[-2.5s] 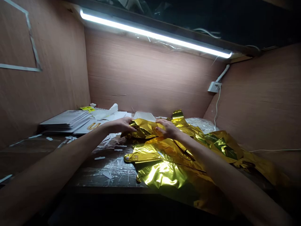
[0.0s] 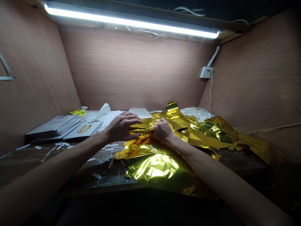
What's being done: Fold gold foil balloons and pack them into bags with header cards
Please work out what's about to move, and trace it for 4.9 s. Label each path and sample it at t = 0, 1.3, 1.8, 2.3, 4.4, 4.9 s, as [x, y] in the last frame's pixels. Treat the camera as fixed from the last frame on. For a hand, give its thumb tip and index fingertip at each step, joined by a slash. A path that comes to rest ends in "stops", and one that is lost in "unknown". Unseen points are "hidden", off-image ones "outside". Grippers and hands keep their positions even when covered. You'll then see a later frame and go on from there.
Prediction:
gold foil balloon: [142, 129] [138, 130] [133, 131] [130, 125] [146, 142] [145, 144]
left hand: [139, 134]/[142, 124] [124, 140]/[126, 141] [110, 142]/[116, 138] unknown
right hand: [153, 130]/[155, 131] [150, 133]/[150, 136] [150, 133]/[149, 136] [152, 129]/[148, 129] [155, 125]/[157, 123] [156, 131]/[158, 128]

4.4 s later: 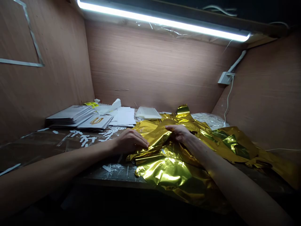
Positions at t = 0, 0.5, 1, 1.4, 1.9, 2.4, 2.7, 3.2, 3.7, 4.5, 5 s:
gold foil balloon: [155, 142] [154, 144] [159, 141] [151, 140] [154, 142] [153, 141] [156, 139] [151, 140] [158, 137] stops
left hand: [145, 146]/[150, 150] [134, 143]/[145, 147] [153, 159]/[161, 149] [152, 157]/[146, 161] [150, 149]/[149, 153] [148, 152]/[142, 157] [149, 151]/[143, 157] [143, 150]/[148, 143] [163, 133]/[151, 136] [158, 136]/[158, 137] [156, 142]/[161, 144]

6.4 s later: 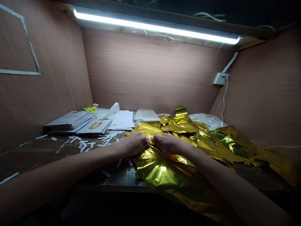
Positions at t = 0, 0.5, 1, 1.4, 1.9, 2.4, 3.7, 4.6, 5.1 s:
gold foil balloon: [151, 141] [157, 146] [153, 142] [152, 142] [160, 143] [162, 143] [164, 144] [157, 150] [155, 153]
white printed header card: [122, 120] [122, 120] [122, 120] [122, 120] [122, 120] [123, 119] [122, 118] [152, 143] [153, 145]
right hand: [159, 144]/[157, 144] [171, 148]/[167, 153] [159, 137]/[157, 140] [159, 146]/[153, 142] [170, 142]/[162, 142] [172, 143]/[164, 144] [174, 143]/[167, 143] [156, 162]/[161, 161] [158, 164]/[160, 163]

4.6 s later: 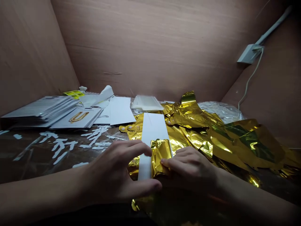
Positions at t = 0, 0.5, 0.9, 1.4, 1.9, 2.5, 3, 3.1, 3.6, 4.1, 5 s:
gold foil balloon: [161, 157] [159, 160] [157, 156] [157, 157] [156, 158] [156, 158] [156, 159] [156, 159] [155, 157] [155, 158] hidden
white printed header card: [153, 143] [155, 139] [153, 136] [152, 135] [151, 136] [151, 135] [150, 136] [149, 137] [154, 132] [157, 133] [156, 158]
left hand: [158, 190]/[154, 162] [153, 179]/[164, 150] [145, 170]/[161, 146] [147, 171]/[160, 142] [151, 174]/[157, 143] [158, 179]/[160, 153] [162, 178]/[159, 154] [162, 177]/[159, 153] [162, 176]/[160, 154] [162, 174]/[162, 155] [150, 174]/[142, 166]
right hand: [161, 179]/[167, 173] [163, 178]/[166, 175] [162, 156]/[156, 154] [161, 150]/[154, 146] [159, 148]/[156, 149] [159, 148]/[155, 147] [159, 146]/[155, 139] [159, 144]/[154, 131] [159, 130]/[159, 130] [162, 134]/[162, 134] [160, 157]/[152, 131]

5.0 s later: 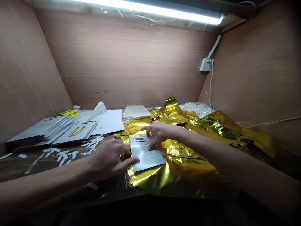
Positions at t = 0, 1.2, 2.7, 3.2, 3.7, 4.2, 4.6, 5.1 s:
white printed header card: [147, 153] [137, 124] [139, 134] [139, 129] [138, 132] [156, 106] [156, 109] [160, 108]
left hand: [139, 159]/[134, 157] [128, 123]/[128, 124] [114, 112]/[122, 116] [125, 126]/[128, 124] [125, 131]/[127, 130] [123, 118]/[127, 126] [139, 108]/[133, 111] unknown
right hand: [149, 151]/[142, 133] [143, 128]/[149, 133] [147, 134]/[153, 136] [149, 130]/[155, 132] [147, 133]/[154, 135] [159, 111]/[163, 117] [158, 113]/[162, 120] [162, 113]/[164, 117]

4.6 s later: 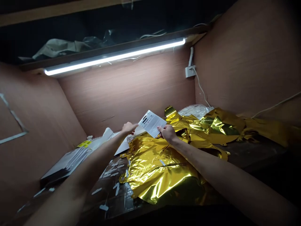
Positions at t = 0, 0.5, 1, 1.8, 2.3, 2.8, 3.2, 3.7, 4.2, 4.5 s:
white printed header card: [152, 124] [155, 122] [154, 124] [143, 149] [143, 150] [142, 139] [143, 136] [143, 137] [144, 135] [141, 137]
clear plastic bag: [139, 130] [136, 129] [133, 129] [121, 130] [119, 133] [123, 138] [123, 137] [121, 137] [123, 135] [120, 134]
right hand: [155, 127]/[160, 132] [159, 126]/[161, 129] [158, 127]/[160, 131] [150, 147]/[154, 148] [149, 148]/[152, 147] [149, 138]/[155, 139] [150, 134]/[155, 136] [149, 138]/[153, 139] [149, 137]/[152, 137] [145, 141]/[150, 142]

